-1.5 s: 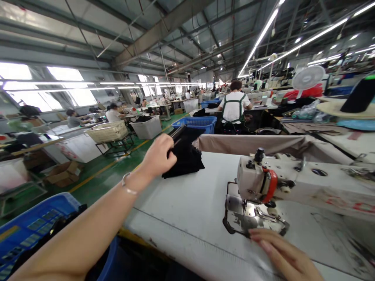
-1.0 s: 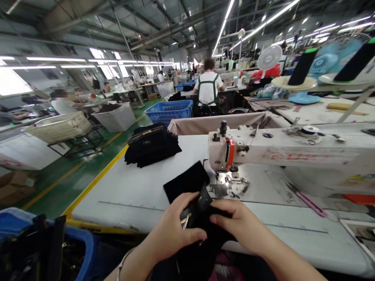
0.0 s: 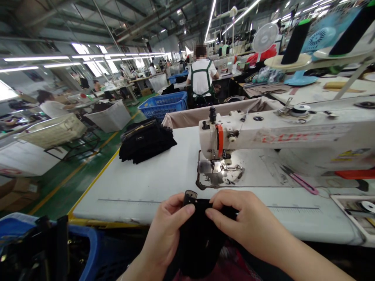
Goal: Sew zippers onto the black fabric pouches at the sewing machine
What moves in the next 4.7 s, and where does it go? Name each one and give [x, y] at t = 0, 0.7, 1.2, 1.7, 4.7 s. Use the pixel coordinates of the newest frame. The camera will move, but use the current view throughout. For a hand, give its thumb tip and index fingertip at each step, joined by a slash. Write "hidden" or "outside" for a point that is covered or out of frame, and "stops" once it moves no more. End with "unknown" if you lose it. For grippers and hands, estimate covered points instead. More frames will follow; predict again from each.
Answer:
black zippered fabric pouch: [199, 234] [180, 200] [189, 190] [189, 193] [193, 177]
left hand: [196, 207]/[196, 201] [194, 177]/[195, 180] [204, 173]/[206, 173] [205, 173]/[209, 173] [208, 175]/[216, 172]
right hand: [208, 212]/[218, 222] [225, 212]/[216, 198] unknown

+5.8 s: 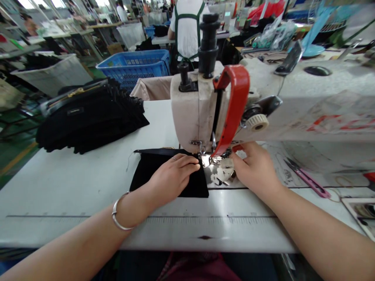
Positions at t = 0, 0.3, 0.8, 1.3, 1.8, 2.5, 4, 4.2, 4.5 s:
black zippered fabric pouch: [170, 173] [168, 174] [168, 176] [168, 172] [167, 172] [166, 158] [163, 145] stops
left hand: [190, 173]/[201, 169] [189, 174]/[200, 169] [189, 174]/[201, 169] [194, 194]/[201, 178] [196, 187]/[206, 175] [198, 177]/[202, 175] [194, 165]/[199, 167] [192, 161]/[198, 162] [190, 159]/[197, 160]
right hand: [228, 149]/[228, 150] [227, 150]/[228, 151] [230, 164]/[226, 162] [216, 176]/[212, 177] [212, 200]/[207, 200] [210, 192]/[200, 188] [211, 177]/[201, 172] stops

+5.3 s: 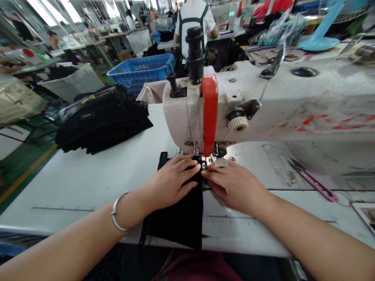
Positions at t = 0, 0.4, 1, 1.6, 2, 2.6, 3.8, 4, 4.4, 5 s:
black zippered fabric pouch: [176, 206] [178, 187] [177, 193] [182, 194] [181, 194] [181, 192] [180, 169] [180, 164] [177, 156] [169, 140]
left hand: [197, 186]/[200, 171] [167, 222]/[189, 204] [182, 233]/[197, 222] [190, 233]/[202, 230] [192, 246]/[204, 237] [193, 249]/[203, 243] [191, 210]/[201, 207] [191, 200]/[199, 198] [193, 183]/[199, 182] [192, 162]/[198, 162]
right hand: [211, 181]/[203, 177] [214, 224]/[201, 207] [205, 241]/[201, 228] [211, 250]/[205, 244] [213, 250]/[208, 252] [214, 251]/[207, 241] [210, 216]/[199, 207] [208, 207]/[199, 198] [205, 194]/[199, 183] [204, 187]/[199, 175]

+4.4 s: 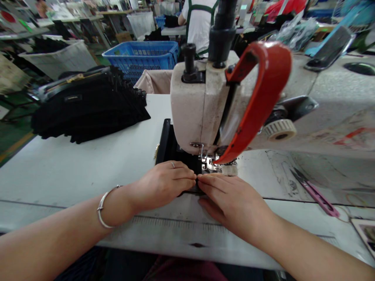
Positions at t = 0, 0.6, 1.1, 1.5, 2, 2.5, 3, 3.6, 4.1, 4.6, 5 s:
black zippered fabric pouch: [176, 155] [168, 136] [167, 136] [154, 163] [169, 193] [166, 181] [167, 182] [168, 174] [166, 173] [161, 157] [164, 143]
left hand: [191, 186]/[197, 185] [190, 162]/[197, 162] [190, 160]/[195, 161] [190, 166]/[196, 166] [188, 179]/[200, 174] [192, 205]/[198, 194] [194, 210]/[202, 194] [190, 195]/[196, 185] [192, 197]/[201, 185] [194, 181]/[200, 169] [185, 170]/[191, 167]
right hand: [203, 198]/[197, 185] [203, 190]/[197, 177] [203, 188]/[197, 179] [204, 187]/[197, 180] [215, 191]/[200, 188] [215, 187]/[201, 181] [211, 190]/[200, 182] [216, 186]/[201, 183] [212, 190]/[200, 183] [215, 184]/[202, 171] [220, 171]/[221, 171]

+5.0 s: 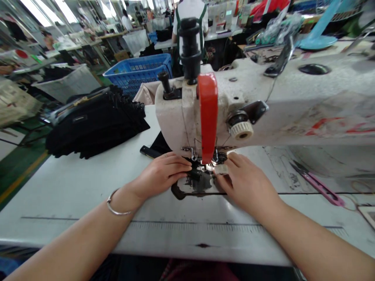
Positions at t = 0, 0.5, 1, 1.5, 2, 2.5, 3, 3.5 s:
black zippered fabric pouch: [164, 150] [166, 162] [165, 162] [165, 174] [163, 162] [163, 159] [163, 154] [163, 154]
left hand: [186, 173]/[192, 170] [197, 178]/[199, 174] [195, 178]/[198, 171] [192, 181]/[197, 176] [196, 180]/[200, 180] [195, 178]/[201, 178] [196, 169]/[201, 171] [195, 168]/[199, 170]
right hand: [219, 171]/[220, 171] [211, 180]/[208, 174] [212, 174]/[212, 180] [210, 181]/[212, 183] [208, 179]/[204, 181] [209, 181]/[205, 181] [209, 173]/[204, 171] [209, 172]/[204, 171]

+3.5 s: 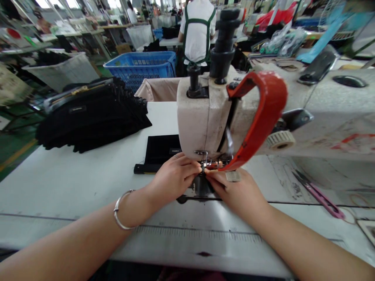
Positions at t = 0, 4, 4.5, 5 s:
black zippered fabric pouch: [81, 110] [81, 110] [83, 108] [160, 226]
left hand: [198, 171]/[202, 173] [85, 148]/[86, 134] [61, 127]/[63, 118] [152, 245]/[151, 237]

